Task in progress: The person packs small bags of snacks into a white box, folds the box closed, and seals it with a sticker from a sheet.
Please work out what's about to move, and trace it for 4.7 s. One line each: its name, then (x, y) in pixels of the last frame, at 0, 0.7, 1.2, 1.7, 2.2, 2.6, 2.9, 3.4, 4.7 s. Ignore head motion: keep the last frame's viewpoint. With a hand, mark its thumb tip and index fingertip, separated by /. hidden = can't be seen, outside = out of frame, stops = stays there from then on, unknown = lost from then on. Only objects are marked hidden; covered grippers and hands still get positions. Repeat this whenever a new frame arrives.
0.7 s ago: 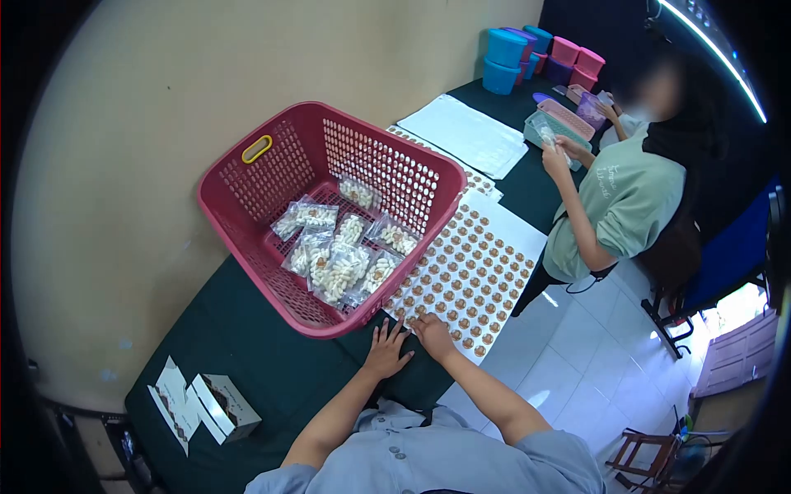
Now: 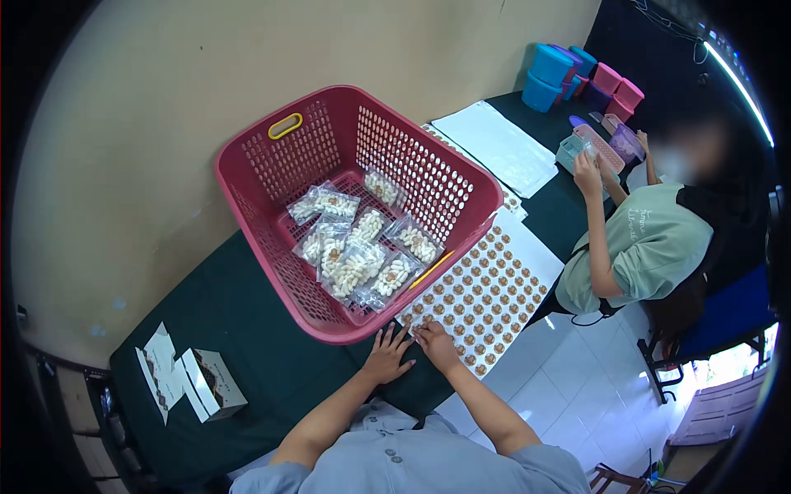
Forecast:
round brown-and-white sticker: (417, 331) (419, 331) (419, 330) (439, 327) (421, 355) (344, 366) (251, 405) (198, 392) (200, 381)
left hand: (414, 363)/(411, 339) (415, 363)/(411, 338) (415, 363)/(411, 338) (415, 363)/(411, 340) (410, 349)/(422, 359) (345, 376)/(352, 368) (252, 421)/(235, 385) (193, 414)/(184, 400) (215, 405)/(190, 383)
right hand: (417, 337)/(417, 330) (419, 339)/(419, 330) (417, 340)/(418, 334) (429, 328)/(433, 326) (424, 370)/(427, 363) (377, 380)/(371, 368) (258, 409)/(256, 410) (198, 393)/(201, 390) (196, 381)/(205, 380)

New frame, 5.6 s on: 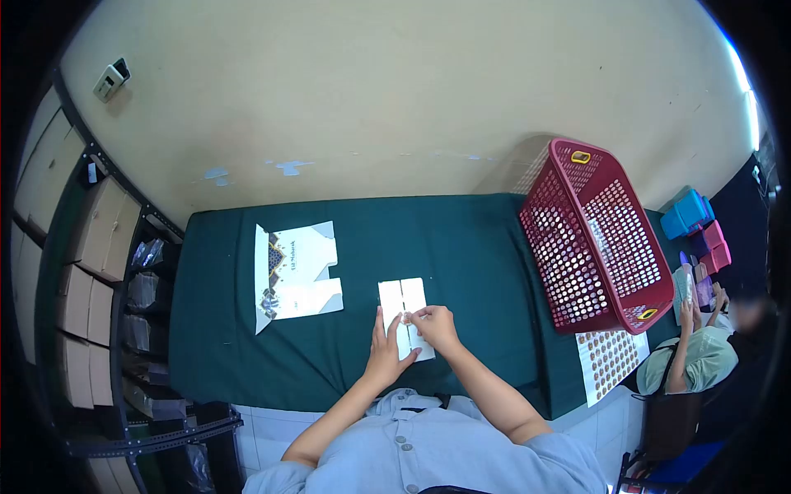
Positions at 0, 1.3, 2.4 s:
round brown-and-white sticker: (408, 319) (403, 313) (424, 359)
folded white snack box: (405, 320) (406, 318) (422, 363)
left hand: (418, 352)/(398, 314) (418, 351)/(393, 313) (408, 392)/(405, 379)
right hand: (408, 314)/(413, 318) (403, 313)/(419, 290) (462, 397)/(454, 372)

